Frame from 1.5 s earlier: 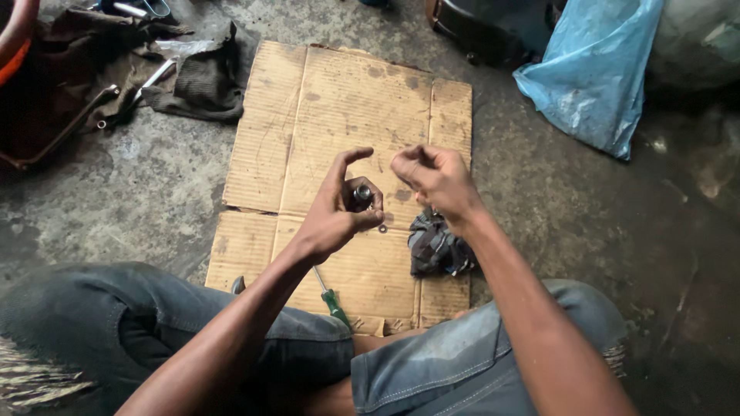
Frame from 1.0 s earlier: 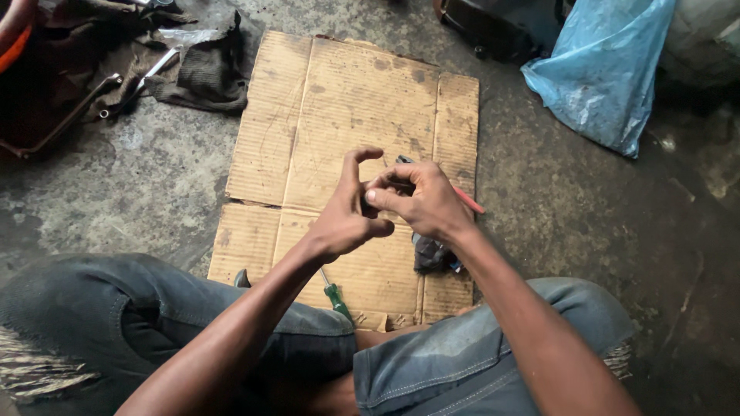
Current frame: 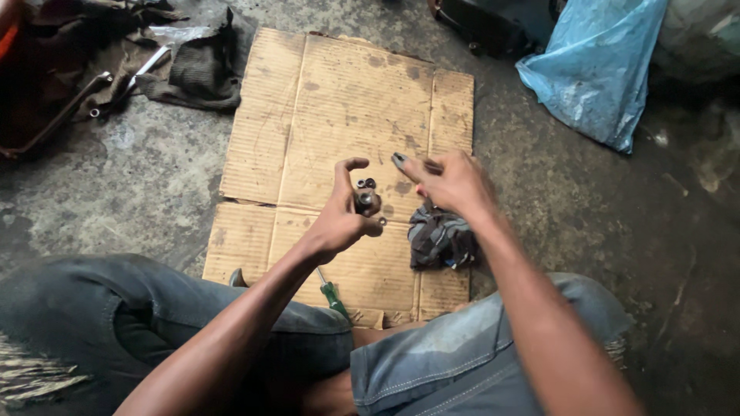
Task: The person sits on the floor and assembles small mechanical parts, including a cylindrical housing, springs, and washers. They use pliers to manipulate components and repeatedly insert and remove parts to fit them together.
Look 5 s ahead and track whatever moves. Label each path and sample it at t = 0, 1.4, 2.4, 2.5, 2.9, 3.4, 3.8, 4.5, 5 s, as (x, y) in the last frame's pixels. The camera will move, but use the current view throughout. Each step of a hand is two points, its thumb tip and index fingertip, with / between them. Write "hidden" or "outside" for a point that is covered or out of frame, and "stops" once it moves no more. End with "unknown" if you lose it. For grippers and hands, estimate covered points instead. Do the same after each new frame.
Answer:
small cylindrical metal housing: (365, 201) (385, 211) (372, 194) (368, 198) (359, 199) (355, 180) (354, 155) hidden hidden
dark grey striped rag: (441, 242) (404, 243) (399, 235) (394, 233) (409, 233) stops
left hand: (376, 228)/(369, 164) (382, 244)/(382, 190) (382, 234)/(371, 179) (387, 232)/(372, 177) (370, 215)/(366, 180) (350, 177)/(358, 170) (344, 150)/(354, 151) (344, 168)/(344, 161) (351, 171)/(347, 168)
right hand: (406, 170)/(422, 188) (386, 230)/(385, 220) (373, 206)/(377, 200) (370, 201)/(377, 196) (457, 215)/(455, 203) (391, 163)/(375, 166) (395, 151)/(384, 143) (363, 155)/(347, 151) (373, 159)/(345, 165)

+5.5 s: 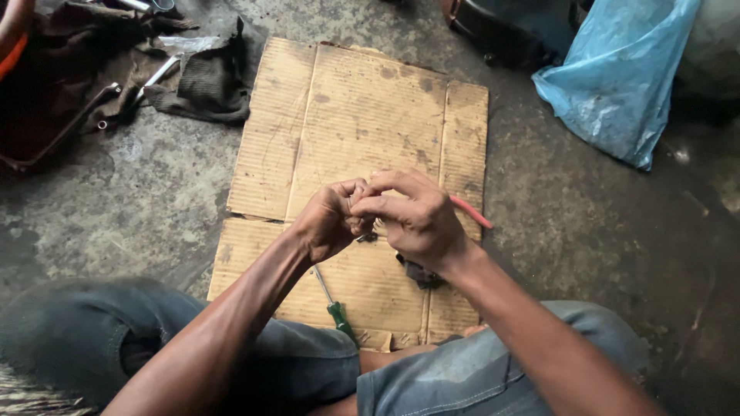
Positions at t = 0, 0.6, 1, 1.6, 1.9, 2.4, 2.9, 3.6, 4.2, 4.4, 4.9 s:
small cylindrical metal housing: hidden (363, 196) (370, 194) (360, 196) (355, 197) (347, 199) (357, 193) (370, 185) (372, 192) (365, 189) (366, 195)
folded piece of dark sandpaper: hidden (404, 177) (405, 195) (382, 197) (385, 199) (386, 199) (388, 190) (391, 193) (386, 187) (380, 195) (376, 192)
left hand: (363, 213)/(361, 200) (356, 182)/(365, 194) (362, 181)/(371, 189) (388, 205)/(380, 211) (380, 201)/(382, 209) (378, 200)/(379, 207) (382, 192)/(375, 204) (363, 174)/(367, 182) (366, 183)/(366, 191) stops
right hand: (398, 196)/(366, 196) (415, 169)/(408, 163) (378, 185)/(382, 184) (388, 180)/(382, 182) (392, 182)/(384, 167) (391, 191)/(388, 170) (391, 174)/(386, 156) (381, 173)/(375, 175) (380, 171)/(380, 179) (377, 173)/(375, 177) (370, 177)/(375, 183)

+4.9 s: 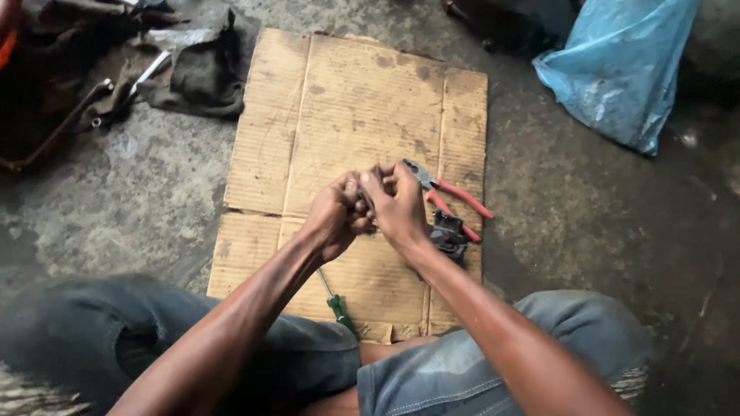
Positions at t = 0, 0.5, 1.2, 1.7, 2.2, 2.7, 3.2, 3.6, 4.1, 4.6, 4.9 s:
small cylindrical metal housing: (361, 194) (355, 199) (353, 199) (351, 199) (355, 193) (361, 206) (372, 212) (356, 202) (353, 208) stops
left hand: (355, 180)/(363, 188) (354, 184)/(374, 175) (348, 186)/(350, 188) (345, 179)/(354, 189) (357, 188)/(365, 186) (356, 184)/(360, 202) (364, 190)/(360, 206) (350, 199)/(343, 196) (348, 205)/(349, 198) (347, 205)/(357, 195) (348, 193)/(355, 193)
right hand: (363, 176)/(369, 181) (357, 174)/(362, 179) (354, 181)/(359, 179) (358, 178)/(366, 176) (362, 177)/(375, 185) (367, 177)/(378, 181) (384, 166)/(393, 174) (363, 190)/(363, 184) (374, 187)/(349, 183) (380, 191)/(352, 193) (371, 195)/(343, 198)

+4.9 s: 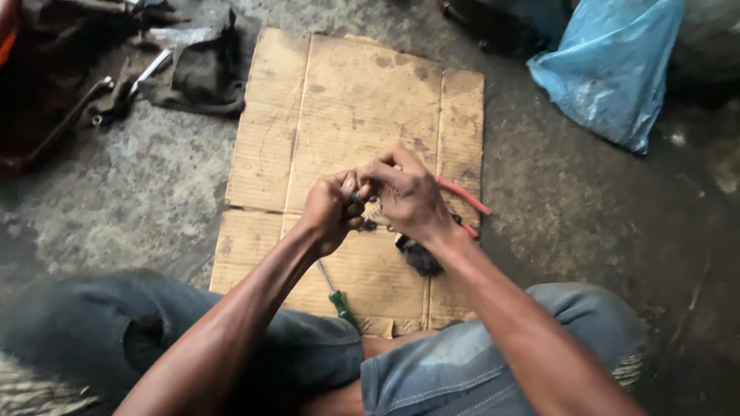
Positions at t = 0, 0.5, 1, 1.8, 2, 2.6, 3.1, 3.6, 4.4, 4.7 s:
left hand: (354, 186)/(361, 185) (358, 188)/(357, 188) (358, 192)/(359, 189) (359, 180)/(363, 184) (361, 183)/(360, 188) (358, 190)/(352, 182) (358, 194)/(353, 188) (352, 166)/(353, 185) (359, 175)/(350, 185) (356, 189)/(345, 184)
right hand: (379, 187)/(351, 189) (378, 189)/(355, 189) (374, 183)/(356, 175) (380, 188)/(356, 190) (379, 187)/(356, 189) (380, 188)/(363, 187) (380, 189)/(366, 185) (369, 192)/(354, 191) (376, 180)/(364, 177) (370, 185)/(359, 183)

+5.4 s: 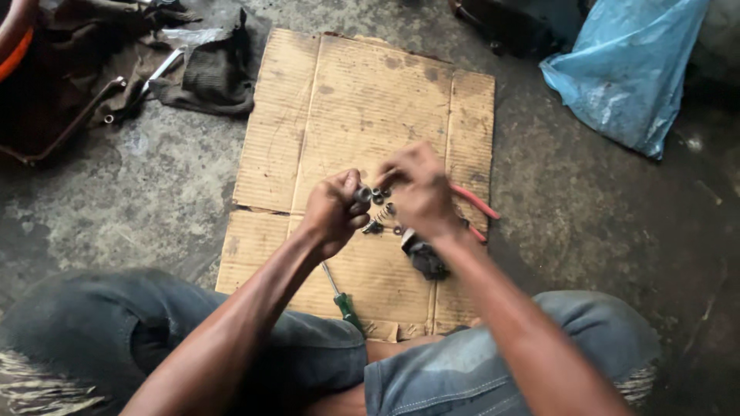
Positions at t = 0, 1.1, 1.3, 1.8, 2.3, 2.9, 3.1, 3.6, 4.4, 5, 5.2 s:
folded piece of dark sandpaper: (386, 179) (402, 173) (406, 172) (407, 171) (407, 171) (392, 177) (398, 173) (386, 184) (422, 169) (423, 171) (410, 179)
left hand: (358, 177)/(351, 186) (365, 183)/(355, 194) (366, 191)/(354, 196) (360, 189)/(351, 193) (363, 188)/(353, 192) (351, 190)/(344, 188) (355, 182)/(348, 191) (360, 192)/(348, 194) (361, 202)/(356, 194) (358, 171)/(363, 182) (363, 176)/(367, 185)
right hand: (395, 179)/(380, 170) (394, 174)/(382, 173) (399, 171)/(383, 169) (402, 172)/(386, 171) (401, 171)/(385, 173) (385, 176)/(385, 179) (393, 169)/(380, 172) (390, 185)/(377, 180) (413, 173)/(394, 169) (399, 165)/(398, 169) (389, 176)/(392, 173)

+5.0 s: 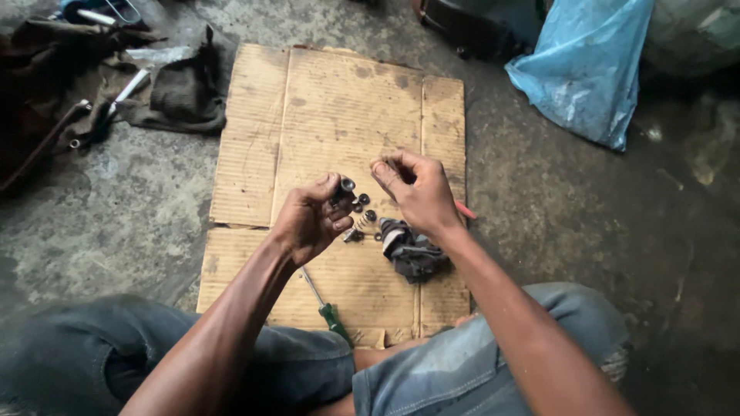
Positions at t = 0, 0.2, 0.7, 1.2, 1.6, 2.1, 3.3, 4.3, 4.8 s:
small cylindrical metal housing: (346, 186) (349, 191) (352, 207) (348, 204) (345, 201) (342, 197) (334, 198) hidden hidden
folded piece of dark sandpaper: (399, 172) (386, 180) (372, 203) (371, 193) (371, 185) (370, 176) (388, 187) (348, 205) (347, 214)
left hand: (334, 176)/(340, 187) (339, 180)/(344, 189) (357, 196)/(359, 208) (354, 210)/(346, 218) (353, 204)/(346, 213) (337, 180)/(336, 196) (325, 178)/(334, 191) (340, 186)/(333, 202) (342, 194)/(334, 210)
right hand: (374, 167)/(374, 172) (365, 179)/(367, 176) (362, 206)/(360, 198) (376, 214)/(369, 215) (363, 209)/(368, 208) (363, 178)/(373, 184) (373, 194)/(369, 185) (347, 201)/(353, 209) (349, 216)/(349, 212)

